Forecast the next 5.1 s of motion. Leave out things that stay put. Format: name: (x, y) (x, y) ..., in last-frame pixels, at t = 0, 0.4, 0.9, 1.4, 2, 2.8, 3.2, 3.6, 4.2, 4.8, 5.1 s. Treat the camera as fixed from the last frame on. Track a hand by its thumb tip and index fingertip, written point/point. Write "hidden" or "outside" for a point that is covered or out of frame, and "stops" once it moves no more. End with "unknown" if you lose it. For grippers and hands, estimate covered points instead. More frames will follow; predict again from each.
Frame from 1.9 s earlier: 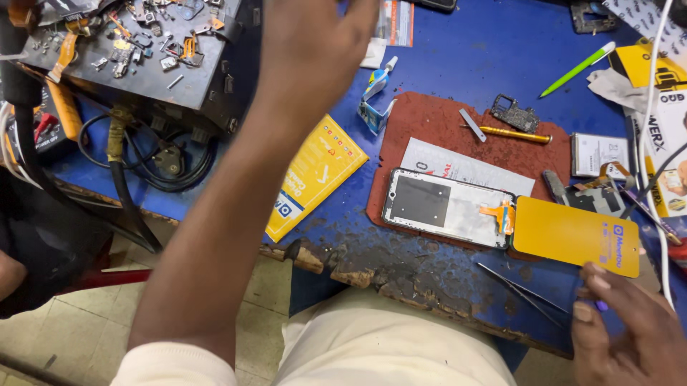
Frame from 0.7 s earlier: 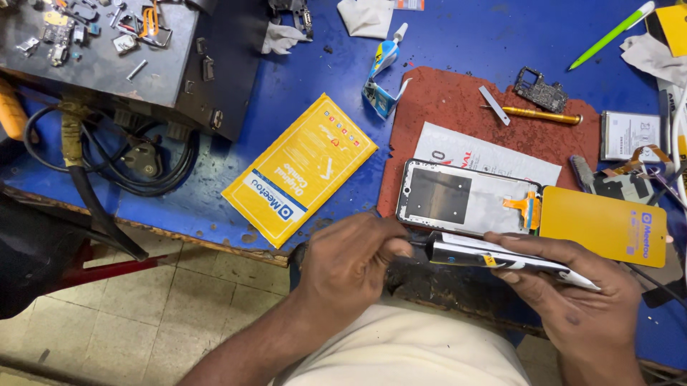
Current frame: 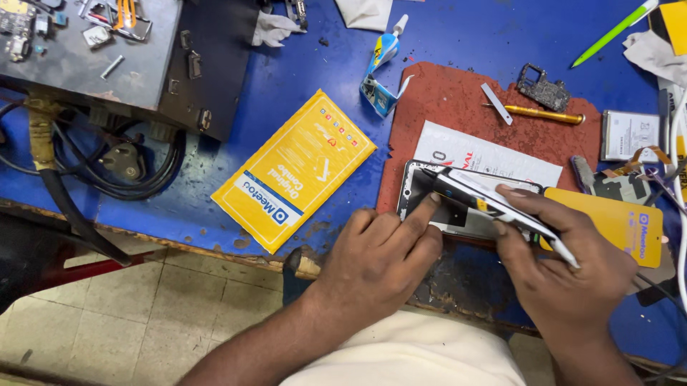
black and white glue tube: (496, 206) (479, 204) (482, 204) (481, 205) (489, 207) (507, 211) (517, 212) (528, 213) (548, 218) (574, 225) (585, 224)
left hand: (423, 250)/(426, 239) (426, 247)/(428, 235) (425, 248)/(426, 236) (426, 248)/(426, 235) (427, 247)/(426, 231) (424, 245)/(426, 229) (427, 245)/(424, 225) stops
right hand: (505, 219)/(521, 194) (492, 211)/(498, 186) (495, 211)/(503, 189) (492, 214)/(503, 192) (502, 221)/(511, 196) (517, 223)/(529, 198) (528, 223)/(540, 199) (539, 226)/(552, 201) (563, 229)/(574, 209) (591, 236)/(603, 217) (600, 237)/(614, 222)

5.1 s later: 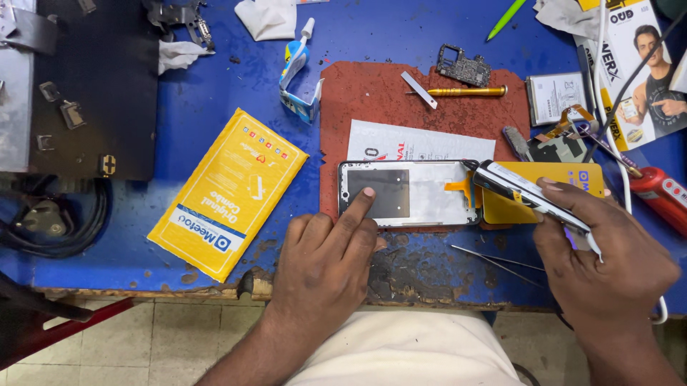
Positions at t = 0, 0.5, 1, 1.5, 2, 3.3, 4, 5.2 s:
black and white glue tube: (531, 199) (544, 200) (538, 204) (543, 201) (424, 196) (418, 210) (420, 216) (422, 227)
left hand: (376, 244)/(368, 227) (379, 245)/(369, 224) (381, 245)/(372, 225) (379, 252)/(377, 233) (304, 230)/(309, 207) (331, 236)/(326, 216) stops
right hand: (548, 210)/(557, 194) (562, 213)/(572, 197) (555, 220)/(565, 207) (538, 217)/(558, 193) (435, 201)/(437, 177) (430, 219)/(434, 194) (430, 222)/(435, 198) (431, 234)/(435, 211)

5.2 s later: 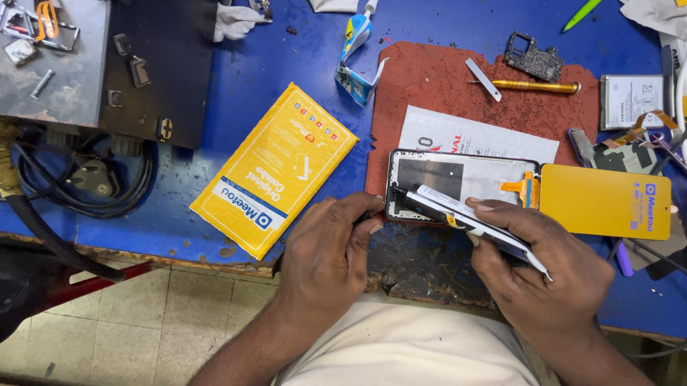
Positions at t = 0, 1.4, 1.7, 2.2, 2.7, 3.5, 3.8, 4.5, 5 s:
black and white glue tube: (472, 225) (469, 240) (467, 244) (472, 247) (475, 235) (502, 225) (519, 226) (557, 233) (584, 238)
left hand: (374, 222)/(371, 203) (374, 221)/(369, 203) (369, 221)/(366, 202) (398, 214)/(409, 181) (397, 214)/(407, 178) (391, 217)/(404, 180) (391, 216)/(403, 180) (392, 212)/(399, 177) (384, 210)/(399, 178)
right hand: (480, 234)/(490, 210) (476, 250)/(484, 221) (477, 255)/(482, 227) (478, 259)/(483, 232) (486, 250)/(482, 218) (515, 244)/(502, 208) (528, 243)/(515, 210) (573, 247)/(558, 213) (592, 249)/(581, 219)

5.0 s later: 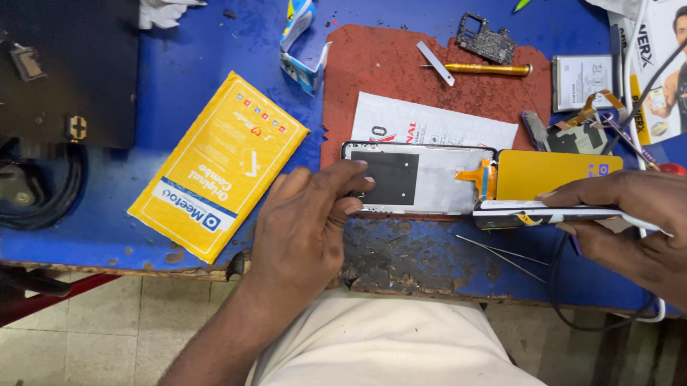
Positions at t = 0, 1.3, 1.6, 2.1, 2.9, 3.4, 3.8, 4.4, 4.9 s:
black and white glue tube: (558, 217) (673, 208) (660, 213) outside (671, 199) (603, 187) (587, 190) (585, 186) (584, 185)
Meetoo replacement screen with yellow backing: (558, 180) (558, 180) (558, 180) (609, 163) (604, 77) (456, 127) (453, 133) stops
left hand: (349, 199)/(359, 165) (406, 126)/(450, 73) (458, 87)/(495, 48) (557, 201)/(616, 129) (539, 195)/(582, 11) (473, 217)/(500, 88) (465, 218)/(501, 86) stops
right hand: (566, 228)/(555, 198) outside/(681, 220) (672, 249)/(678, 229) outside/(686, 217) outside (605, 186)/(610, 168) (591, 191)/(609, 165) (590, 193)/(603, 167) (588, 187)/(600, 167)

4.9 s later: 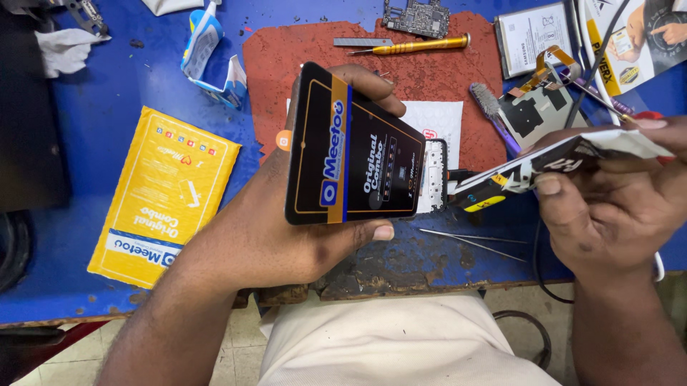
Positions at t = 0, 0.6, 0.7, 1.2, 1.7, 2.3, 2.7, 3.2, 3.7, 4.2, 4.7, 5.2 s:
black and white glue tube: (547, 167) (545, 165) (544, 162) (545, 157) (544, 157) (546, 151) (546, 149) (546, 147) (546, 144) (548, 140) (551, 137) (559, 135)
Meetoo replacement screen with yellow backing: (357, 149) (357, 154) (357, 155) (355, 158) (354, 162) (354, 167) (353, 168) (354, 172) (357, 173) (355, 175) (356, 180) (360, 183)
left hand: (389, 236)/(385, 100) (387, 236)/(380, 102) (387, 236)/(381, 102) (387, 238)/(379, 101) (386, 241)/(379, 110) (387, 242)/(379, 115) (389, 243)/(383, 121) (387, 245)/(387, 144) (390, 248)/(389, 139) (385, 249)/(388, 134) (385, 253)/(391, 144) (393, 258)/(402, 163)
right hand: (550, 170)/(563, 145) (551, 167)/(561, 140) (549, 168)/(561, 137) (550, 158)/(555, 140) (554, 163)/(558, 142) (555, 164)/(564, 159) (559, 165)/(573, 195) (558, 160)/(574, 196) (564, 152)/(572, 195) (567, 156)/(584, 196) (569, 150)/(567, 188) (575, 161)/(582, 192)

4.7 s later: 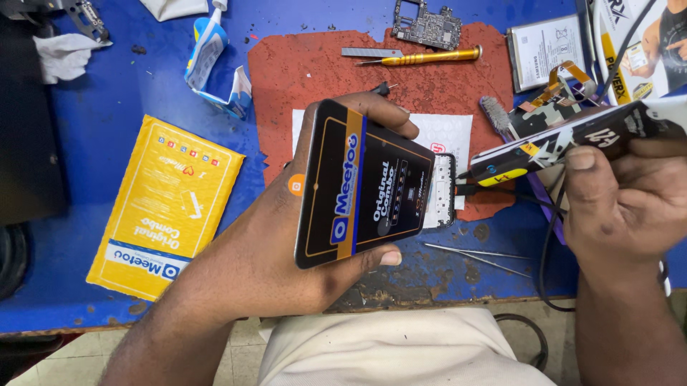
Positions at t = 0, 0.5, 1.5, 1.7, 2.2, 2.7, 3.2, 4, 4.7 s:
black and white glue tube: (569, 142) (574, 138) (573, 134) (576, 132) (577, 128) (578, 124) (605, 42) outside outside
Meetoo replacement screen with yellow backing: (366, 183) (370, 187) (369, 191) (370, 190) (371, 190) (369, 188) (377, 172) (370, 173) (363, 167)
left hand: (394, 259)/(404, 148) (402, 265)/(416, 168) (398, 266)/(409, 177) (401, 265)/(413, 177) (403, 266)/(412, 166) (400, 262)/(410, 169) (401, 251)/(405, 120) (398, 250)/(399, 123) (399, 249)/(402, 136)
right hand: (583, 153)/(578, 190) (586, 163)/(592, 194) (588, 132)/(592, 104) (593, 132)/(593, 106) (595, 130)/(592, 108) (594, 131)/(596, 103) (640, 34)/outside (473, 187)/(468, 141) (455, 257)/(457, 208)

